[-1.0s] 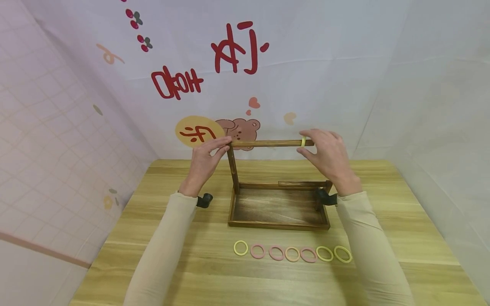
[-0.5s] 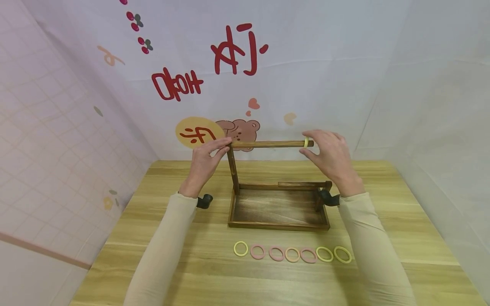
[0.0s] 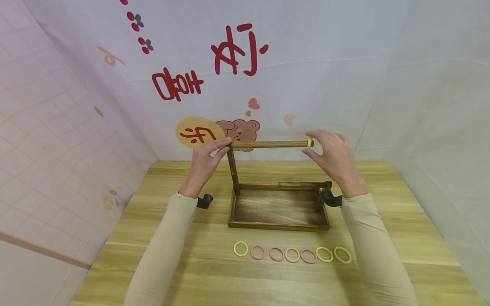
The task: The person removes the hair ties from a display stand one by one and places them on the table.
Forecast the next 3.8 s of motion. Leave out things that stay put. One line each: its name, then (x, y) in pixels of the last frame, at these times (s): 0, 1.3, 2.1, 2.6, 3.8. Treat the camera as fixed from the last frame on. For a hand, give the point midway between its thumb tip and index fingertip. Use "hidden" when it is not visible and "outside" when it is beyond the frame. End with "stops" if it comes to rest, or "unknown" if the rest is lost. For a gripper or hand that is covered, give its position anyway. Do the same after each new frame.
yellow hair tie: (309, 143) (329, 151) (344, 177) (346, 196) (355, 234)
right hand: (307, 142) (328, 151) (343, 177) (346, 198) (355, 236)

